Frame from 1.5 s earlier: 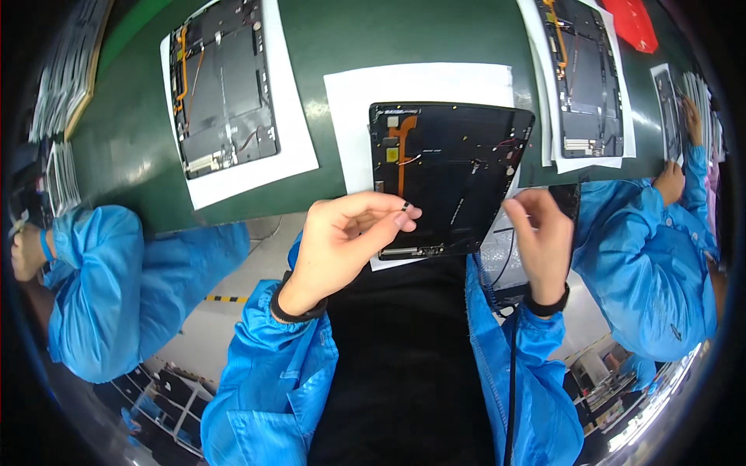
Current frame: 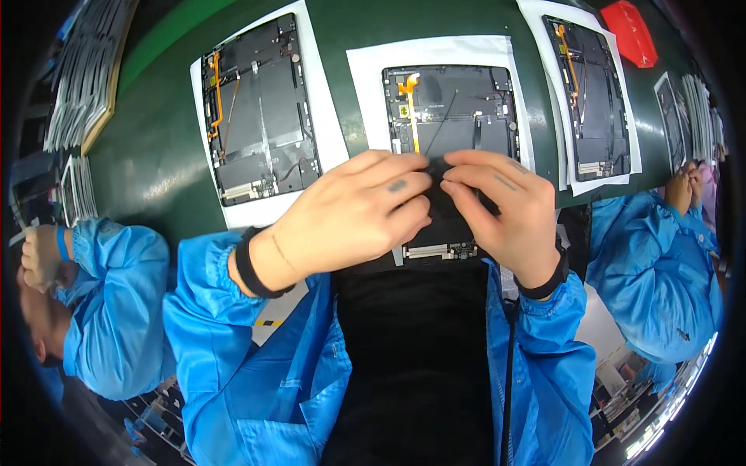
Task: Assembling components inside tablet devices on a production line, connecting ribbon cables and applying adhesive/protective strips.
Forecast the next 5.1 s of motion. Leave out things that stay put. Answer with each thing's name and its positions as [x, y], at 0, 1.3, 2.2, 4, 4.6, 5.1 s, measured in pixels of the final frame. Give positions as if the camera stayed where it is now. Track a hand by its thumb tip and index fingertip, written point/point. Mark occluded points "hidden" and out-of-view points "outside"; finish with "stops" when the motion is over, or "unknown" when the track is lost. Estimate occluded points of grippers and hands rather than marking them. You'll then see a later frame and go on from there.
left hand: [412, 224]/[421, 204] [409, 172]/[406, 132] [406, 213]/[425, 178] [407, 213]/[430, 172] [420, 203]/[439, 152] [426, 177]/[438, 119]
right hand: [454, 186]/[454, 176] [459, 129]/[462, 119] [452, 129]/[458, 122] [456, 134]/[460, 124] [457, 130]/[456, 118] [479, 153]/[492, 140]

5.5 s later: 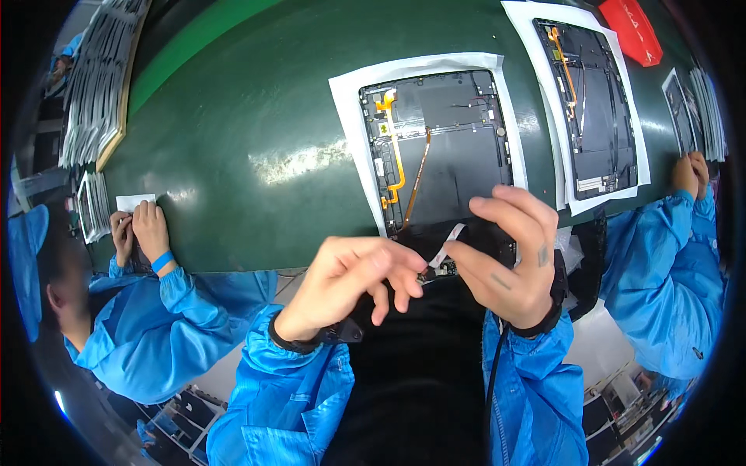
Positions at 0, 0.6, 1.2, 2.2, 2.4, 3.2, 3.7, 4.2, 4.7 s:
black tablet chassis: [441, 169] [441, 169] [441, 169] [441, 169] [441, 169] [441, 169] [428, 189] [419, 185] [419, 185]
black ribbon cable: [441, 255] [437, 268] [444, 275] [436, 298] [435, 300] [439, 252] [441, 218] [438, 209] [438, 208]
white backing strip: [449, 242] [443, 252] [445, 252] [495, 247] [559, 269] hidden hidden hidden hidden
left hand: [389, 245]/[420, 259] [422, 286]/[434, 275] [419, 287]/[435, 272] [393, 330]/[402, 327] [389, 337]/[400, 332] [397, 300]/[403, 286] [381, 309]/[379, 288] [408, 300]/[424, 271] [406, 301]/[422, 272]
right hand: [463, 253]/[456, 242] [455, 270]/[449, 259] [443, 281]/[446, 269] [538, 235]/[540, 232] [589, 252]/[590, 246] [486, 238]/[464, 224] [453, 159]/[461, 145] [442, 147]/[449, 138] [443, 145]/[452, 137]

